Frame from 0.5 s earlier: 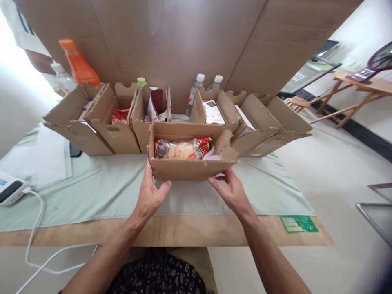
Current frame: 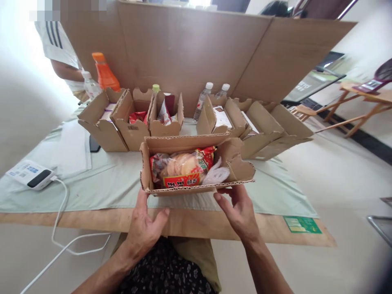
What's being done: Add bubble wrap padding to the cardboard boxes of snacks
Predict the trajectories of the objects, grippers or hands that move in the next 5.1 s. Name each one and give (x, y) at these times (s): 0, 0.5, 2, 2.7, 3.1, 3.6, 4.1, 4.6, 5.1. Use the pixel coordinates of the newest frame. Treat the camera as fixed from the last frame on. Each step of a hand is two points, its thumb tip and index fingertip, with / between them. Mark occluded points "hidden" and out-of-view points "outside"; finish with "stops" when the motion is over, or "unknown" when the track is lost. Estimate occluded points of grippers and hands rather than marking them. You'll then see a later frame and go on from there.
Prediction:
cardboard box with rice crackers: (193, 166) (181, 157) (197, 118) (196, 110) stops
bubble wrap piece: (216, 173) (196, 144) (195, 109) stops
cardboard box with maroon and white snack bags: (167, 115) (167, 115) (167, 115) (162, 170) (162, 172) (201, 160) (195, 145) stops
bubble wrap piece: (75, 149) (75, 149) (75, 149) (75, 149) (75, 149) (75, 149) (75, 149) (63, 144) (49, 151)
left hand: (161, 200)/(150, 176) (180, 219)/(171, 187) (158, 196)/(161, 184) (144, 229)/(130, 203) (156, 238)/(140, 211) (166, 184)/(163, 164) (155, 190)/(157, 177) (154, 202)/(155, 192) (147, 200)/(152, 192)
right hand: (211, 188)/(216, 178) (205, 150)/(205, 138) (182, 140)/(182, 122) (160, 263)/(147, 245) (190, 141)/(178, 145) (212, 179)/(223, 164) (203, 190)/(203, 182) (86, 160)/(79, 164) (79, 162)/(73, 165)

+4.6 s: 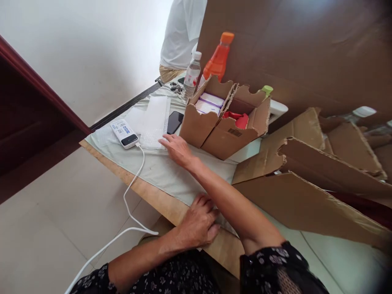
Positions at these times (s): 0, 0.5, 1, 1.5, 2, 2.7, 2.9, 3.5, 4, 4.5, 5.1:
bubble wrap piece: (156, 123) (160, 131) (268, 242) (254, 233) (248, 228) (250, 229) (256, 247) (232, 226) (218, 206) (218, 205) (212, 209)
left hand: (218, 226)/(222, 215) (213, 220)/(222, 215) outside (219, 226)/(223, 214) (217, 218)/(222, 204) (202, 192)/(206, 177) (206, 200)/(205, 196) (197, 258)/(201, 229) (204, 220)/(210, 200) (201, 225)/(204, 225) (187, 232)/(194, 231)
right hand: (167, 145)/(158, 145) (180, 154)/(172, 153) outside/(364, 281) (282, 270)/(279, 251) (267, 249)/(263, 232) (299, 256)/(299, 242) (307, 263)/(298, 258) (245, 200)/(240, 181) (218, 214)/(218, 198) (217, 236)/(209, 224) (224, 215)/(221, 208)

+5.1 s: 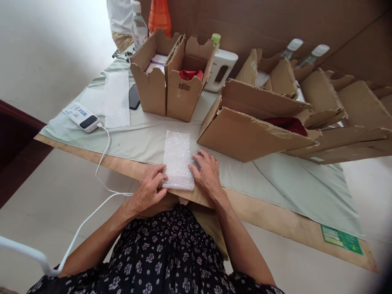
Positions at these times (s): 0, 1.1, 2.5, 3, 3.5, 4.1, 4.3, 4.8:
cardboard box with maroon and white snack bags: (255, 124) (255, 124) (255, 124) (255, 124) (259, 132) (261, 128) (264, 122) (252, 151)
bubble wrap piece: (178, 160) (176, 156) (179, 170) (262, 179) (258, 151) (254, 128) (266, 125) (256, 161)
left hand: (162, 184)/(167, 182) (164, 174)/(170, 169) (179, 173)/(181, 165) (236, 170)/(242, 144) (225, 144)/(239, 140) (224, 142)/(240, 128) (220, 141)/(220, 112) (212, 167)/(202, 146)
right hand: (192, 164)/(190, 160) (185, 178)/(181, 167) (186, 177)/(183, 172) (268, 184)/(269, 177) unknown

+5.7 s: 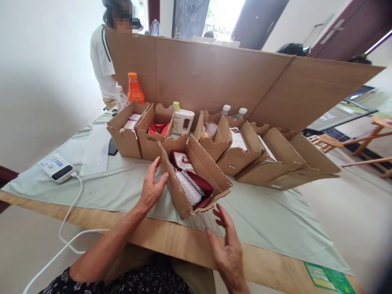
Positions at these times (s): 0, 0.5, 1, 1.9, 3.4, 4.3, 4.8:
cardboard box with maroon and white snack bags: (193, 176) (193, 166) (185, 153) (187, 136) (183, 129) stops
bubble wrap piece: (188, 188) (189, 180) (175, 157) (177, 132) stops
cardboard box with red snack bags: (154, 131) (154, 131) (154, 131) (154, 131) (208, 177) (210, 170) (210, 170)
bubble wrap piece: (96, 150) (96, 150) (96, 150) (96, 150) (96, 150) (89, 147) (112, 175)
left hand: (168, 173)/(162, 157) (173, 172)/(171, 158) (165, 172)/(163, 159) (158, 165)/(162, 161) (173, 186)/(170, 173) (143, 211)/(148, 203) (133, 235)/(135, 227)
right hand: (207, 226)/(217, 205) (196, 200)/(197, 194) (186, 181)/(191, 181) (173, 167)/(173, 155) (220, 211)/(222, 207) (98, 163)/(100, 160) (124, 176)/(130, 176)

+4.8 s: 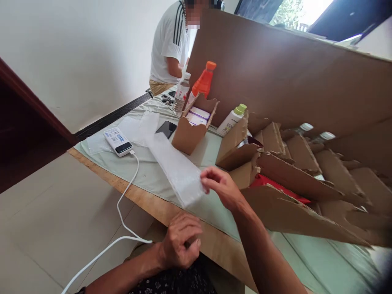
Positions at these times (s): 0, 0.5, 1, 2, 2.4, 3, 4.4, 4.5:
cardboard box with red snack bags: (294, 200) (294, 200) (279, 194) (278, 191) stops
bubble wrap piece: (176, 170) (249, 239) (254, 240) (239, 233) (237, 243) (218, 227) (209, 211) (209, 211)
left hand: (198, 242)/(207, 237) (219, 230)/(226, 224) (239, 210)/(234, 182) (200, 203)/(198, 192) (194, 199)/(196, 189) (215, 224)/(216, 210) (196, 228)/(199, 222) (195, 224)/(198, 217)
right hand: (200, 179)/(201, 179) (304, 258)/(292, 250) (289, 229)/(282, 219) (280, 255)/(278, 243) (278, 271)/(274, 260) (236, 272)/(226, 259) (218, 233)/(210, 221) (221, 233)/(216, 220)

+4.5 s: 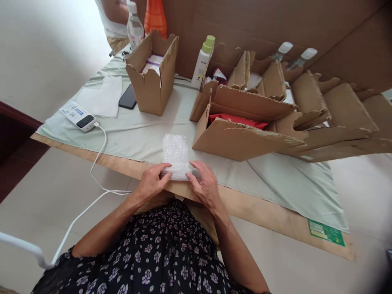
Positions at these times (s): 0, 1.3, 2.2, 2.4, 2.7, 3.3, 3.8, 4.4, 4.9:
cardboard box with red snack bags: (244, 126) (244, 126) (242, 128) (245, 129) (247, 124) (250, 121) (235, 152) (179, 129) (165, 115)
bubble wrap piece: (176, 158) (176, 167) (248, 118) (275, 100) (220, 123) (219, 120) (196, 147) (156, 144) (163, 136)
left hand: (168, 173)/(172, 167) (175, 170)/(173, 160) (214, 136)/(224, 128) (211, 139)/(220, 138) (210, 138)/(220, 138) (206, 140)/(199, 112) (196, 165)/(191, 151) (168, 168)/(155, 151) (174, 169)/(162, 145)

